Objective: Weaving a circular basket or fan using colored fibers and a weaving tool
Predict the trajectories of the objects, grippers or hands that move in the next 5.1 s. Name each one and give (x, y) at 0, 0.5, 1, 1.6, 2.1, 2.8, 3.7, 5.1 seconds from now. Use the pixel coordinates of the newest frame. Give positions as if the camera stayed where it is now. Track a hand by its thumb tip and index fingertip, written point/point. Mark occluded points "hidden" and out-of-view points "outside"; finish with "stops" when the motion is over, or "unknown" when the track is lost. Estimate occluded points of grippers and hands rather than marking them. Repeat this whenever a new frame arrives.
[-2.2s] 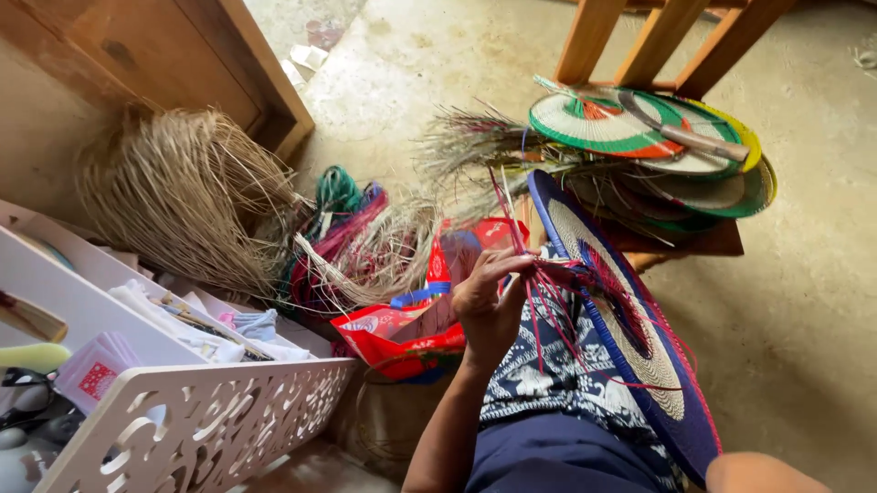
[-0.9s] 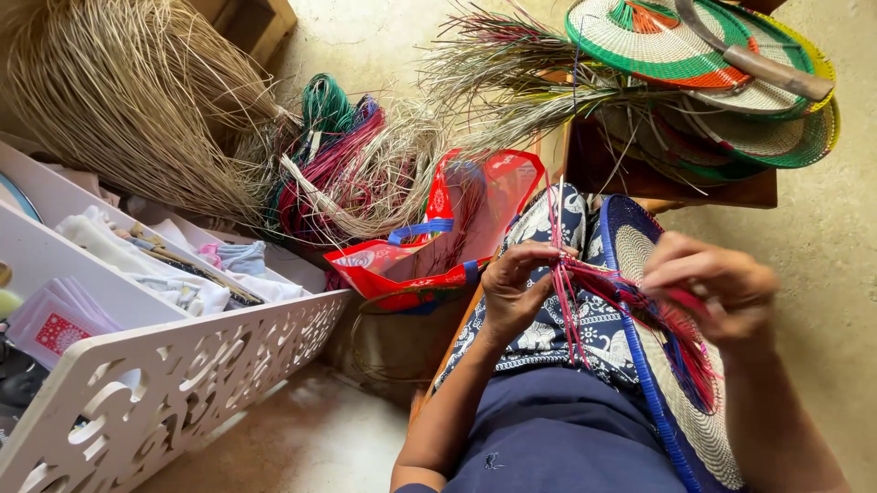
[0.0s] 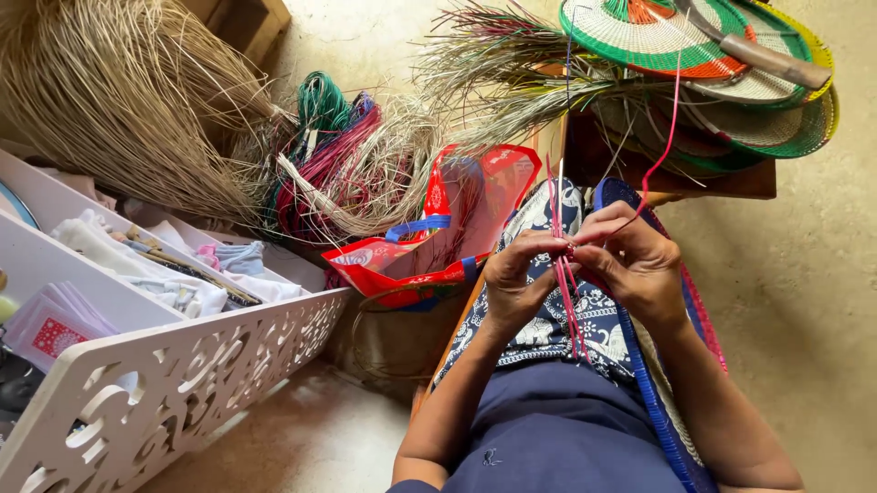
blue-rimmed woven fan with red fiber handle: (655, 353) (639, 351) (647, 323) (629, 323) (630, 335) (632, 360) (652, 345) (609, 396)
left hand: (576, 264)/(566, 244) (578, 257)/(568, 242) (568, 242)/(573, 234) (560, 237)/(559, 232) (564, 240)/(568, 233) (568, 241)/(566, 237) (561, 203)/(556, 200) (506, 259)/(514, 256)
right hand: (569, 251)/(572, 239) (592, 213)/(595, 233) (620, 227)/(625, 249) (592, 191)/(593, 192) (634, 274)/(614, 265) (581, 260)/(563, 248) (573, 230)/(570, 209) (539, 289)/(518, 271)

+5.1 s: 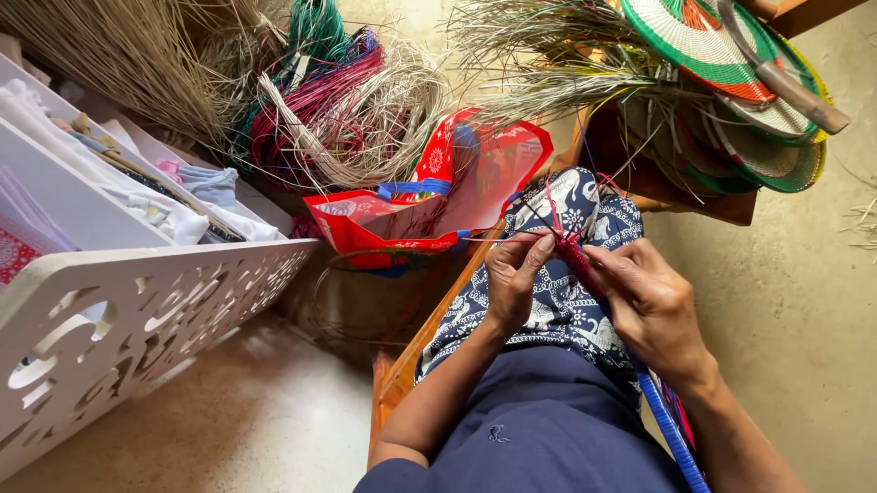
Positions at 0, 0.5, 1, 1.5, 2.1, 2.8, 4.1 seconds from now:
blue-rimmed woven fan with red fiber handle: (651, 390) (662, 398) (667, 403) (665, 389) (667, 391) (669, 401) (679, 388)
left hand: (554, 236)/(559, 233) (571, 238)/(572, 231) (574, 240)/(577, 232) (581, 238)/(585, 234) (589, 238)/(591, 229) (587, 236)/(588, 225) (606, 250)/(600, 250)
right hand: (593, 272)/(579, 250) (597, 264)/(580, 249) (603, 259)/(585, 248) (601, 254)/(594, 249) (612, 256)/(607, 250) (610, 253)/(602, 248) (616, 247)/(613, 243)

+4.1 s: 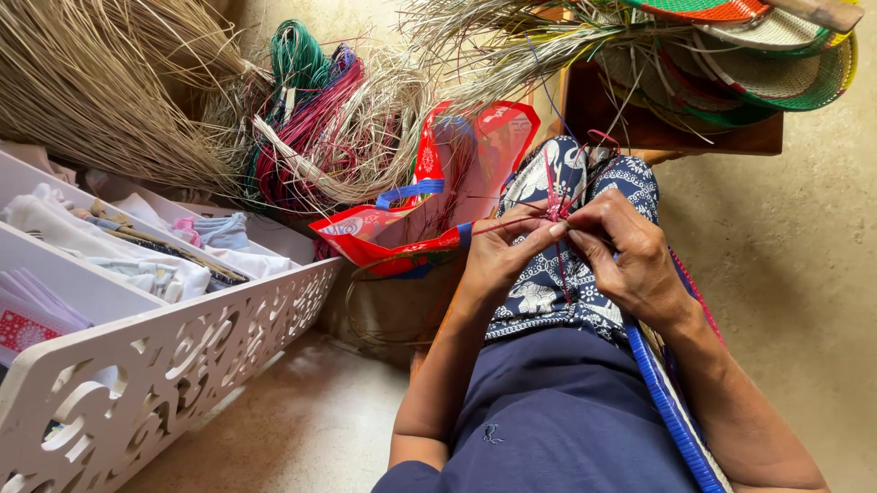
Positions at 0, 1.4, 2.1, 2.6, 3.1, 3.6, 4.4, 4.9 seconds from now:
left hand: (562, 231)/(559, 232) (529, 191)/(528, 198) (564, 214)/(555, 206) (579, 219)/(580, 189) (579, 211)/(580, 199) (565, 207)/(574, 200) (563, 209)/(561, 204) (549, 201)/(559, 200)
right hand: (571, 227)/(567, 224) (568, 230)/(558, 223) (573, 218)/(576, 215) (611, 244)/(623, 256) (613, 265)/(613, 234) (610, 239)/(585, 213) (584, 223)/(570, 216) (573, 219)/(570, 216)

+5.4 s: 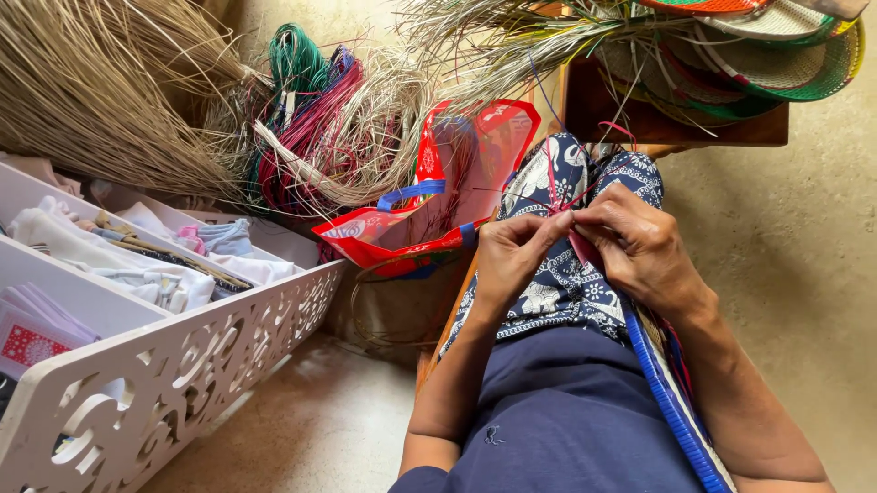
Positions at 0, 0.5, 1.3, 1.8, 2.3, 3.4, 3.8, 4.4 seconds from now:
blue-rimmed woven fan with red fiber handle: (654, 353) (653, 351) (658, 352) (659, 351) (659, 351) (673, 352) (680, 364) (666, 351)
left hand: (570, 214)/(569, 229) (571, 268)/(574, 275) (551, 204)/(543, 202) (549, 206)/(543, 209) (550, 209)/(542, 211) (581, 222)/(576, 189) (587, 226)/(576, 198) (570, 208)/(576, 191)
right hand: (575, 221)/(565, 220) (579, 219)/(571, 217) (585, 218)/(571, 225) (586, 218)/(571, 225) (591, 221)/(573, 222) (614, 250)/(615, 254) (614, 277)/(615, 275) (606, 233)/(588, 212)

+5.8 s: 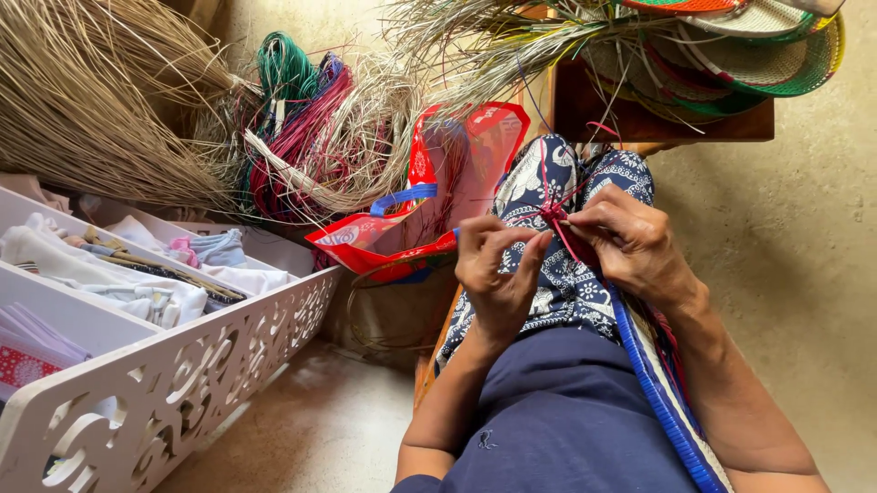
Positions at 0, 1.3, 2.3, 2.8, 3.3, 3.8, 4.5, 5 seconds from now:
blue-rimmed woven fan with red fiber handle: (647, 348) (648, 347) (664, 355) (660, 353) (669, 359) (662, 357) stops
left hand: (548, 229)/(535, 229) (546, 215)/(540, 219) (549, 226)/(543, 226) (561, 227)/(537, 198) (573, 245)/(551, 209) (559, 223)/(547, 207) stops
right hand: (570, 221)/(568, 226) (574, 226)/(563, 229) (567, 235)/(571, 222) (571, 237)/(574, 242) (601, 281)/(606, 285) (591, 251)/(573, 223) (588, 238)/(572, 223) (577, 230)/(573, 226)

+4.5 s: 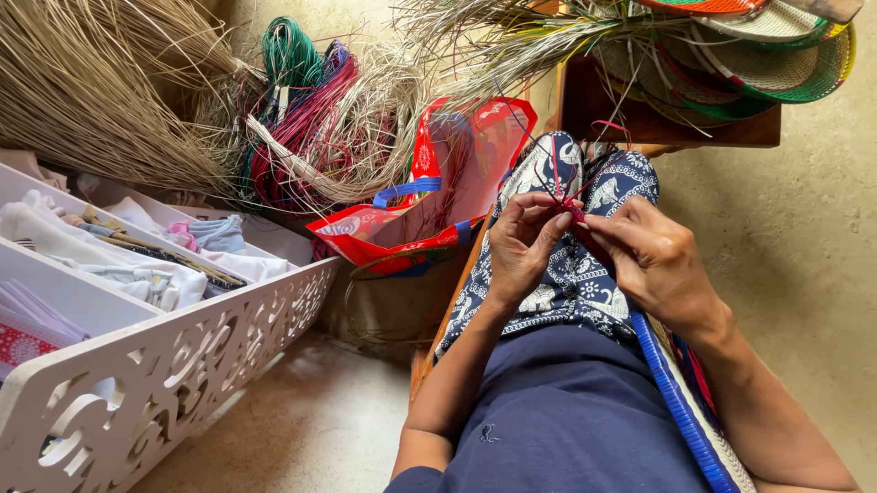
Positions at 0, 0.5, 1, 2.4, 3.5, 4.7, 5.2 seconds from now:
blue-rimmed woven fan with red fiber handle: (666, 359) (666, 356) (661, 351) (658, 350) (661, 346) (667, 342) (671, 338)
left hand: (572, 218)/(558, 203) (570, 214)/(557, 202) (573, 231)/(561, 238) (571, 218)/(560, 225) (571, 215)/(563, 219) (595, 211)/(585, 211) (603, 208)/(586, 205)
right hand: (597, 235)/(582, 220) (587, 227)/(583, 222) (582, 227)/(579, 223) (585, 227)/(578, 228) (584, 225)/(588, 219) (602, 212)/(608, 211) (609, 212)/(617, 222)

